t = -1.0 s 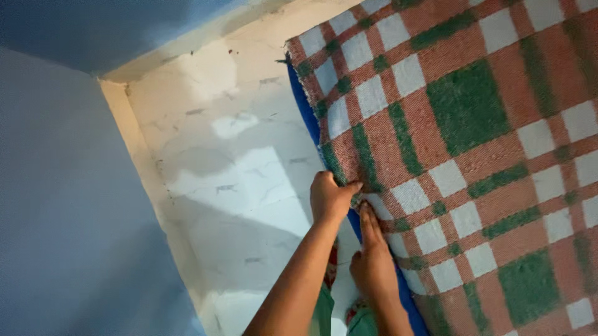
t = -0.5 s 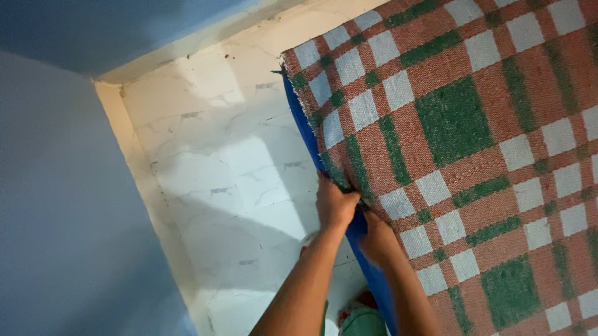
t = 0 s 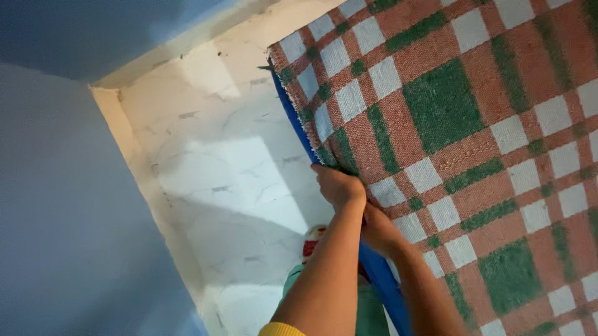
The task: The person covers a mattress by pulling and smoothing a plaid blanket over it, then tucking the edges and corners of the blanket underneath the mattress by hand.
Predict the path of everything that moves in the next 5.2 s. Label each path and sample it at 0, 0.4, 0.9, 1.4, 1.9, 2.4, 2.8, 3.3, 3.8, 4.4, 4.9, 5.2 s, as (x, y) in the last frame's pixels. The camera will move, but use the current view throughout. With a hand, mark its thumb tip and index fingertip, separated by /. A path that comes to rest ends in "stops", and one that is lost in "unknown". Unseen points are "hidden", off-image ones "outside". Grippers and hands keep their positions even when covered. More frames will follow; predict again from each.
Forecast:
red, green and white plaid blanket: (451, 156) (452, 154) (451, 153) (450, 157) (444, 161) (452, 155) (456, 168) (463, 182) (456, 167) (457, 166) (451, 166) (451, 154)
left hand: (345, 172)/(321, 165) (348, 180)/(313, 165) (349, 181)/(316, 168) (342, 178)/(327, 179) (351, 196)/(322, 185) (386, 242)/(350, 208) (456, 265)/(450, 225) (425, 269)/(431, 237) (419, 252)/(420, 219) (416, 248)/(418, 214) (353, 207)/(365, 198) (315, 155)/(327, 148)
right hand: (343, 224)/(344, 207) (355, 220)/(352, 202) (340, 215)/(342, 195) (350, 236)/(359, 212) (335, 224)/(340, 211) (396, 301)/(402, 270) (440, 283)/(470, 262) (459, 248)/(505, 233) (441, 256)/(464, 230) (431, 253)/(452, 221) (415, 235)/(435, 212) (344, 197)/(339, 172)

